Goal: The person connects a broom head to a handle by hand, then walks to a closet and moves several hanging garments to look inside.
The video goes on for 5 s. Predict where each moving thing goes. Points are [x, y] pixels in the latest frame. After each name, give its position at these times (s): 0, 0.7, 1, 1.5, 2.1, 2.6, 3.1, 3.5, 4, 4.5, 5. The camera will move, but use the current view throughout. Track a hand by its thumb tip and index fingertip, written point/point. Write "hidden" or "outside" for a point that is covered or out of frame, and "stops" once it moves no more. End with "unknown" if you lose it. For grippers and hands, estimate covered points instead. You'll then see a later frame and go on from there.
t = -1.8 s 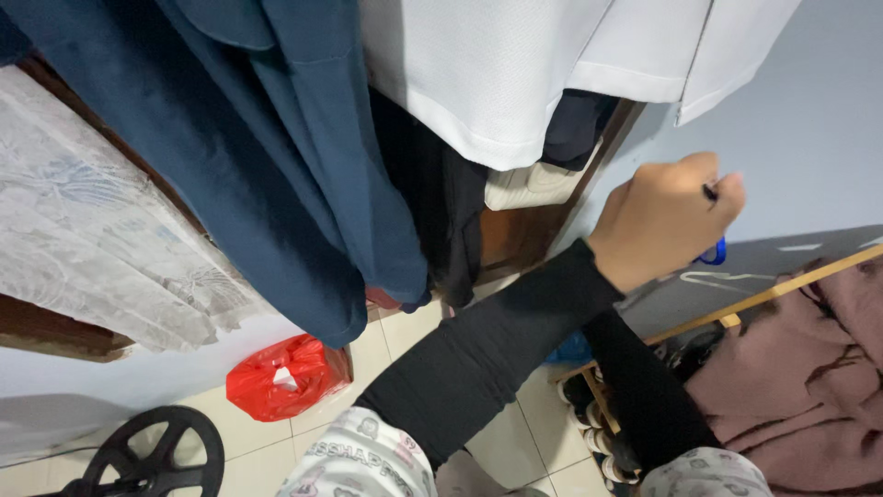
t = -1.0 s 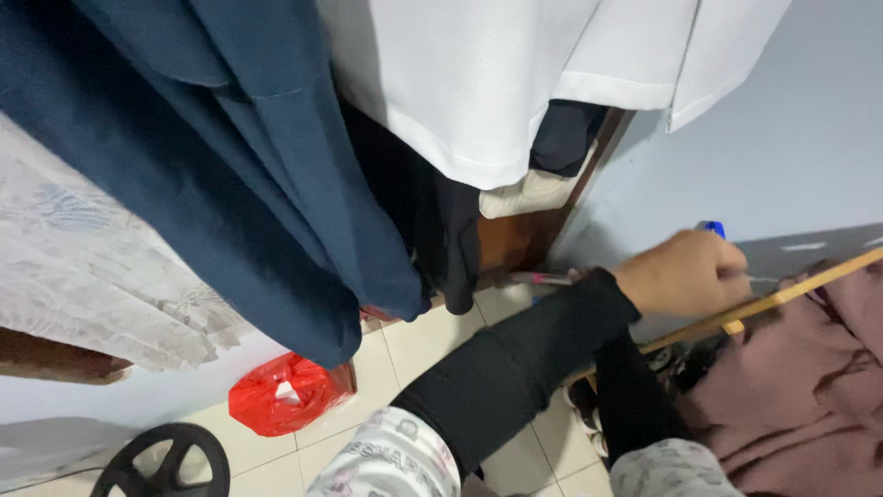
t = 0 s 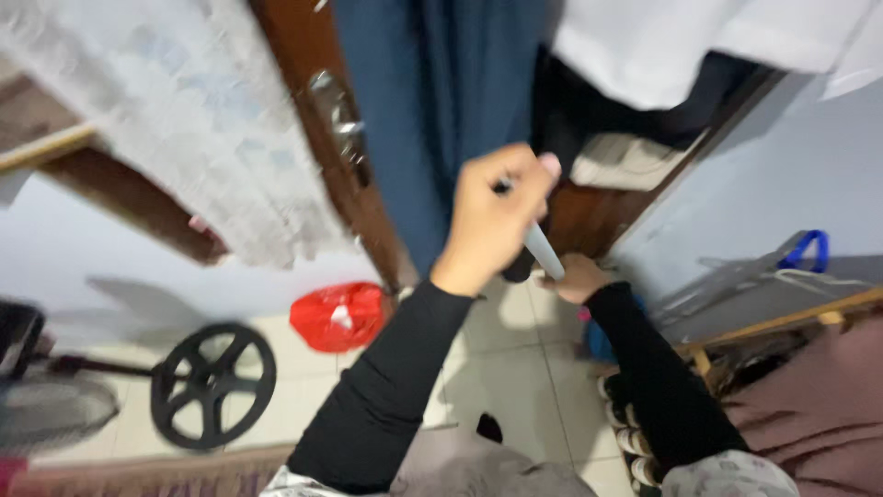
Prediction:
grey broom with pink and grey head: [546, 257] [463, 282] [478, 316] [589, 182] [514, 277] [314, 456] [390, 355] [491, 316] [464, 358] [495, 298] [508, 284]
left hand: [553, 162]/[536, 201] [518, 203]/[505, 223] [485, 141]/[479, 170] [634, 160]/[615, 183] [531, 138]/[521, 194] [390, 321]/[386, 350] [357, 277]/[351, 316] [449, 279]/[459, 301] [485, 209]/[478, 240] [528, 204]/[513, 227] [505, 180]/[497, 214]
right hand: [538, 283]/[551, 285] [417, 287]/[417, 272] [441, 291]/[439, 275] [497, 287]/[490, 266] [488, 300]/[492, 293] [320, 409]/[313, 401] [386, 353]/[379, 343] [490, 323]/[494, 317] [401, 365]/[404, 349] [466, 297]/[462, 272] [481, 285]/[487, 283]

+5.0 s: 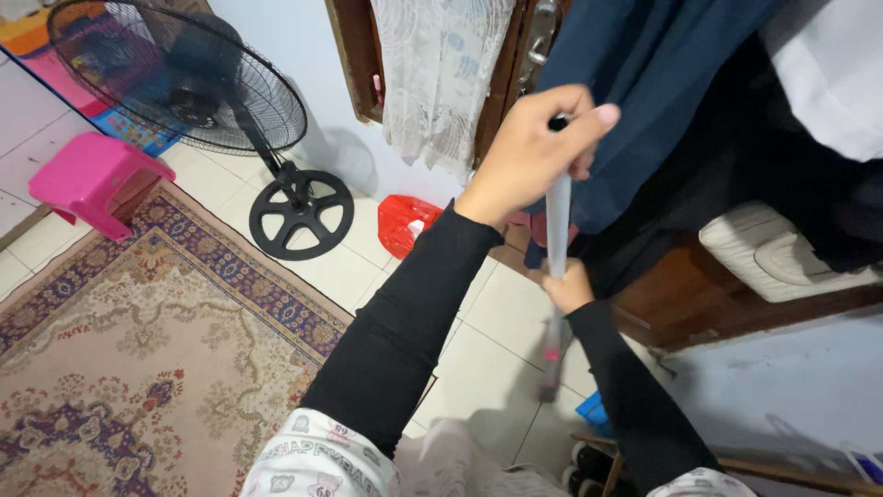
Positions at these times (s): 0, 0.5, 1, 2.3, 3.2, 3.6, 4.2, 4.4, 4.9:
grey broom with pink and grey head: [557, 265] [535, 296] [590, 279] [327, 314] [172, 430] [225, 380] [276, 321] [354, 308] [563, 303]
left hand: [615, 110]/[587, 146] [672, 209]/[636, 219] [596, 178]/[577, 214] [231, 193]/[255, 247] [158, 336]/[166, 372] [108, 308]/[134, 336] [292, 209]/[287, 236] [394, 192]/[381, 222] [679, 245]/[648, 259]
right hand: [537, 274]/[544, 277] [482, 302]/[477, 278] [555, 287]/[565, 290] [375, 305]/[394, 306] [324, 358]/[337, 355] [337, 345]/[347, 337] [327, 303]/[324, 288] [407, 300]/[422, 301] [562, 321]/[567, 309]

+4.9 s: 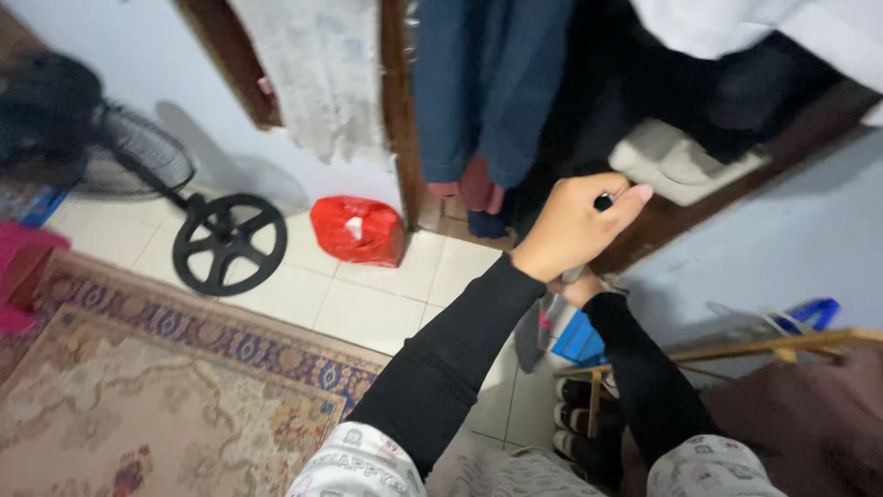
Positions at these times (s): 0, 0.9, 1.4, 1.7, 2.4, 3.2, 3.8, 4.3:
grey broom with pink and grey head: [563, 287] [565, 167] [843, 102] [853, 234] [872, 280] hidden hidden hidden
left hand: [645, 193]/[619, 212] [756, 156]/[720, 172] outside [880, 163]/[872, 165] [693, 148]/[692, 156] [261, 220]/[280, 220] outside outside
right hand: [547, 285]/[549, 271] [550, 237]/[552, 223] [676, 229]/[685, 244] [786, 240]/[779, 251] [713, 239]/[709, 238] [326, 239]/[317, 240] outside outside

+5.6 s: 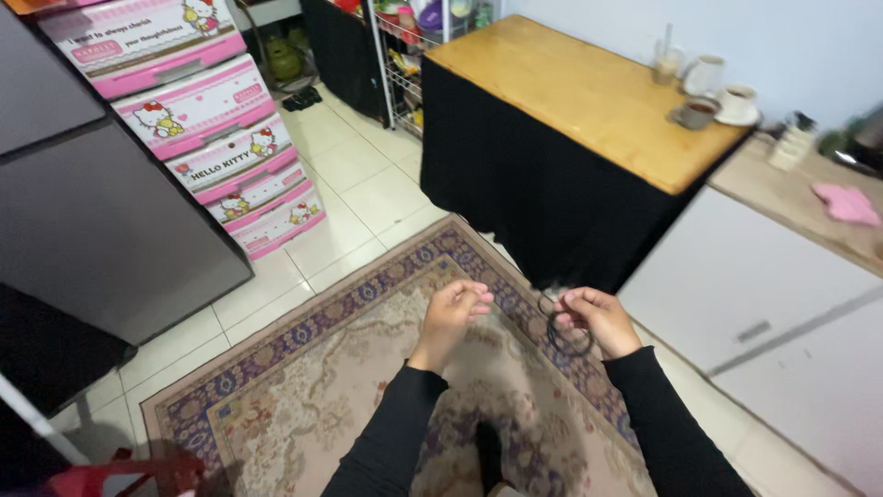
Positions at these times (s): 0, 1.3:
left hand: [472, 292]/[482, 293] [331, 60]/[341, 63]
right hand: [571, 293]/[560, 297] [402, 72]/[399, 77]

